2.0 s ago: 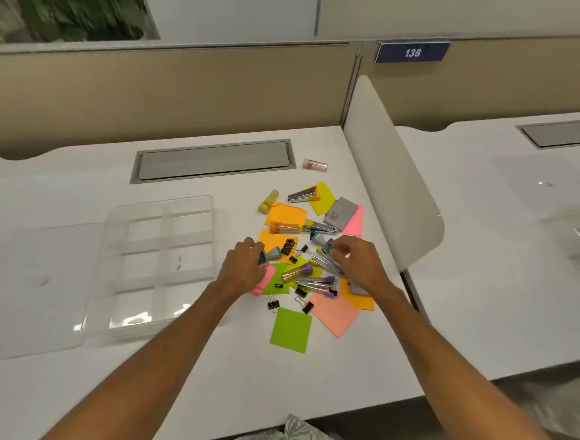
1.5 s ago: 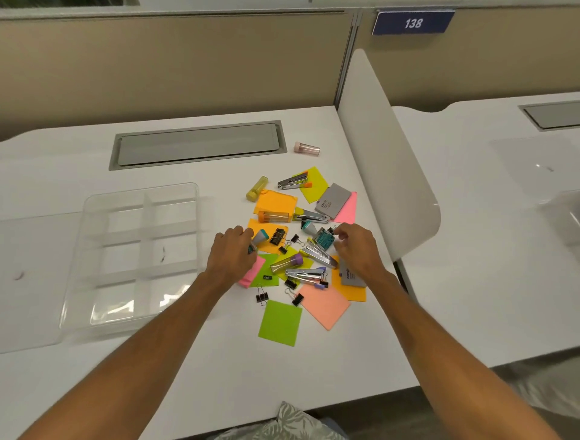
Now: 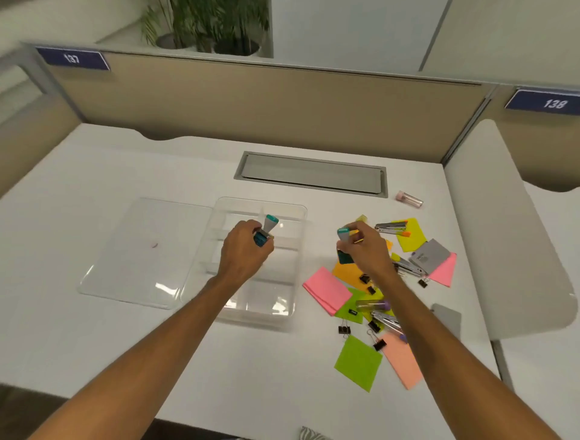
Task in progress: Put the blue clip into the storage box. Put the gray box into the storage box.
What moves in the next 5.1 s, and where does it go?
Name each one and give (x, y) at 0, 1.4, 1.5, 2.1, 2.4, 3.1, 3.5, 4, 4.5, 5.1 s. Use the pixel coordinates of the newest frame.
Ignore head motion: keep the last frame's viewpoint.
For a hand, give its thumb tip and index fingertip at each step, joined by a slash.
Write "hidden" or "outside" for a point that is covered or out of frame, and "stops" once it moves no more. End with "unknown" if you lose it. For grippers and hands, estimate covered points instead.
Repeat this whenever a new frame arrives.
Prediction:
blue binder clip: (265, 231) hidden hidden hidden hidden (230, 222) stops
blue binder clip: (345, 247) (244, 224) stops
flat gray box: (447, 320) (447, 320) (447, 320) (447, 320) (447, 320) (447, 320) (437, 323) (442, 321) (417, 262) (392, 241)
left hand: (271, 238)/(261, 240) (236, 225)/(233, 208) (237, 226)/(235, 210) (235, 227)/(238, 206) (230, 218)/(232, 207) (312, 241)/(317, 233) (375, 282)/(377, 273) (414, 296)/(408, 286) (412, 267)/(404, 265) (388, 246)/(380, 243)
right hand: (338, 242)/(344, 232) (237, 212)/(244, 206) (237, 215)/(245, 209) (244, 222)/(251, 211) (244, 216)/(248, 209) (370, 270)/(374, 266) (430, 315)/(455, 315) (447, 306)/(462, 309) (439, 260)/(440, 258) (421, 267)/(439, 243)

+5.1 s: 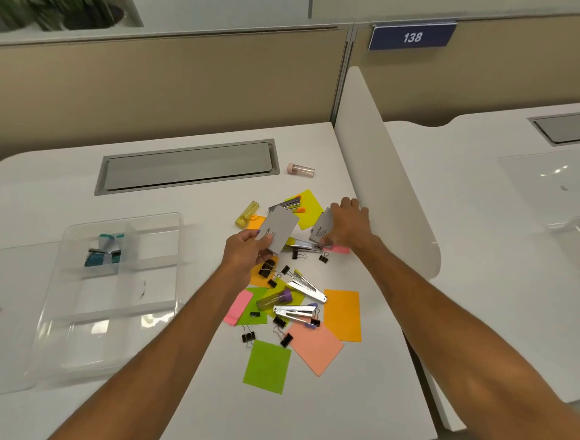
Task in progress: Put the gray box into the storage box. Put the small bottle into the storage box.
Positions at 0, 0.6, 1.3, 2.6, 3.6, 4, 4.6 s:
flat gray box: (277, 228) (223, 223) (151, 237) (158, 251) stops
flat gray box: (323, 227) (316, 208) (200, 221) (158, 225) (154, 248) stops
small bottle with orange cap: (260, 245) (260, 245) (260, 245) (260, 245) (260, 245) (250, 238) (232, 227)
left hand: (272, 236)/(267, 233) (220, 236)/(214, 232) (139, 233)/(141, 224) (113, 228)/(122, 219) (119, 233)/(122, 226) (163, 231)/(172, 226) (222, 246)/(213, 219)
right hand: (320, 242)/(334, 211) (325, 202)/(320, 190) (205, 216)/(209, 207) (164, 220)/(163, 215) (162, 230)/(160, 223) (248, 246)/(247, 231) (222, 224)/(232, 214)

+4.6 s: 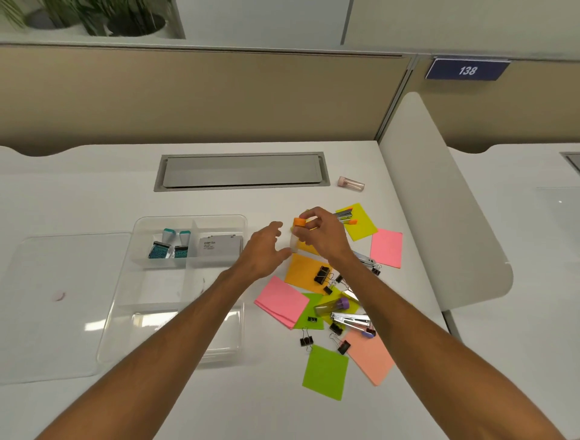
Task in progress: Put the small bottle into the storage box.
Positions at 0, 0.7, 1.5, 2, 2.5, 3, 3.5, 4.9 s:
small bottle with orange cap: (297, 232) (272, 214) (138, 262) (141, 269) (143, 276) (145, 282) stops
small yellow bottle: (303, 222) (301, 223) (187, 254) (163, 285) stops
small pink bottle: (351, 183) (351, 183) (351, 183) (351, 183) (351, 183) (351, 183) (351, 183) (330, 206)
left hand: (292, 249)/(281, 224) (275, 221)/(268, 212) (146, 278)/(131, 256) (150, 289)/(148, 272) (151, 281)/(145, 273) (192, 250)/(192, 240) (315, 262)/(316, 249) (335, 198)/(328, 205)
right hand: (292, 229)/(300, 220) (295, 210)/(315, 207) (189, 256)/(185, 244) (163, 273)/(153, 274) (159, 279)/(156, 277) (235, 249)/(230, 244) (359, 258)/(352, 249) (338, 216)/(341, 209)

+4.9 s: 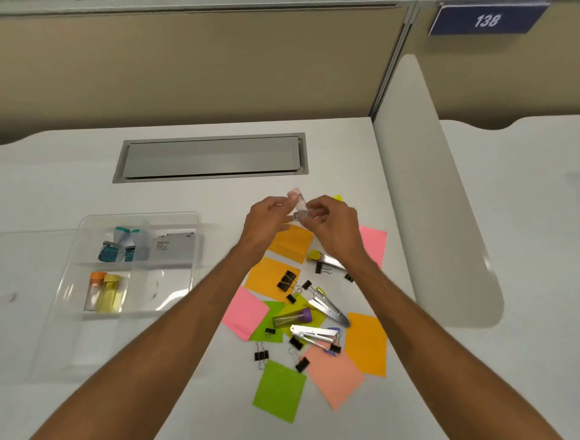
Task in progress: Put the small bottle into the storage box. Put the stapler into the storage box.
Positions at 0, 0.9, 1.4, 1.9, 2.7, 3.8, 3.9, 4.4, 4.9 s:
small pink bottle: (298, 203) (219, 278) (149, 274) (119, 275) hidden (122, 287) stops
small bottle with purple cap: (293, 318) (278, 316) (216, 288) (135, 292) (104, 293) (101, 301) stops
silver and yellow stapler: (327, 307) (327, 307) (327, 307) (327, 307) (327, 307) (327, 307) (327, 307) (321, 303) (293, 311)
left hand: (295, 197)/(292, 203) (214, 278)/(219, 280) (131, 275)/(138, 273) (111, 285)/(101, 278) (54, 273)/(58, 263) (168, 288)/(176, 278) (191, 297)/(198, 284) (258, 316)/(263, 302) (294, 303)/(302, 305)
right hand: (301, 218)/(307, 208) (288, 321)/(276, 315) (207, 293)/(206, 274) (123, 304)/(134, 292) (93, 304)/(91, 290) (215, 304)/(216, 296) (241, 310)/(241, 300) (326, 318)/(325, 296) (283, 322)/(296, 300)

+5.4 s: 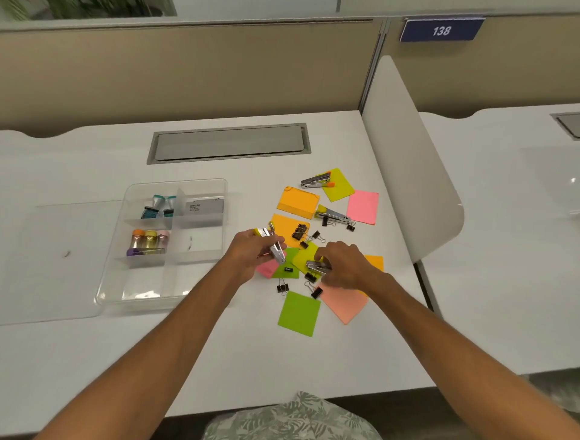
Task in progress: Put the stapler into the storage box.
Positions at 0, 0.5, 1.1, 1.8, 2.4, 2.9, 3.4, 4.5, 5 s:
silver and yellow stapler: (273, 243) (232, 239) (200, 229) (196, 247) stops
silver and purple stapler: (318, 267) (296, 241) (223, 228) (208, 223) (195, 241) (198, 241) (193, 237) stops
silver and yellow stapler: (333, 215) (333, 215) (333, 215) (333, 215) (333, 215) (333, 215) (316, 213) (299, 200) (274, 193)
left hand: (279, 240)/(278, 238) (238, 237)/(235, 232) (197, 234)/(196, 223) (172, 222)/(182, 219) (167, 219)/(171, 211) (175, 221)/(180, 213) (237, 214)/(243, 207) (306, 195)/(303, 198) (277, 189)/(278, 191)
right hand: (325, 276)/(318, 260) (294, 254)/(285, 226) (217, 225)/(237, 217) (211, 214)/(217, 219) (196, 224)/(205, 225) (203, 227)/(204, 224) (314, 217)/(314, 205) (308, 202)/(308, 194) (316, 183)/(305, 174)

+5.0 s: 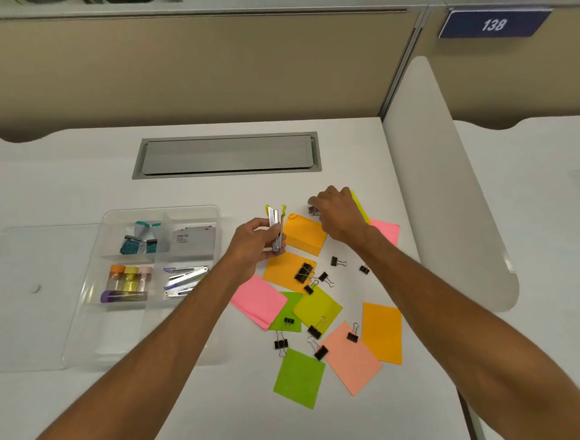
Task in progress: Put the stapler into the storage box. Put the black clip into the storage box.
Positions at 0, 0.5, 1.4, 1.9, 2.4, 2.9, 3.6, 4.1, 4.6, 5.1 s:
silver and yellow stapler: (275, 227) (238, 224) (194, 283) (187, 282) (187, 282) (187, 282) (187, 282) (187, 282) (187, 282) hidden
silver and orange stapler: (314, 210) (308, 202) (211, 252) (182, 265) (166, 286) (163, 283) (176, 286) stops
black binder clip: (304, 272) (304, 272) (304, 272) (304, 272) (304, 272) (304, 272) (304, 272) (304, 271) (286, 257) (168, 271)
black binder clip: (324, 277) (324, 277) (324, 277) (324, 277) (324, 277) (324, 277) (321, 276) (310, 285) (316, 273) (229, 275)
left hand: (279, 227)/(280, 227) (244, 240)/(242, 228) (180, 294)/(188, 281) (154, 272)/(164, 273) (142, 268)/(148, 262) (148, 268)/(154, 262) (269, 291)/(275, 262) (295, 281)/(311, 262) (292, 271)/(290, 252) (178, 291)/(164, 263)
right hand: (326, 214)/(313, 201) (305, 206)/(302, 193) (228, 243)/(231, 245) (211, 264)/(207, 263) (185, 262)/(194, 263) (197, 276)/(190, 268) (317, 284)/(320, 275) (305, 293)/(307, 287) (316, 274)/(314, 275) (224, 284)/(219, 283)

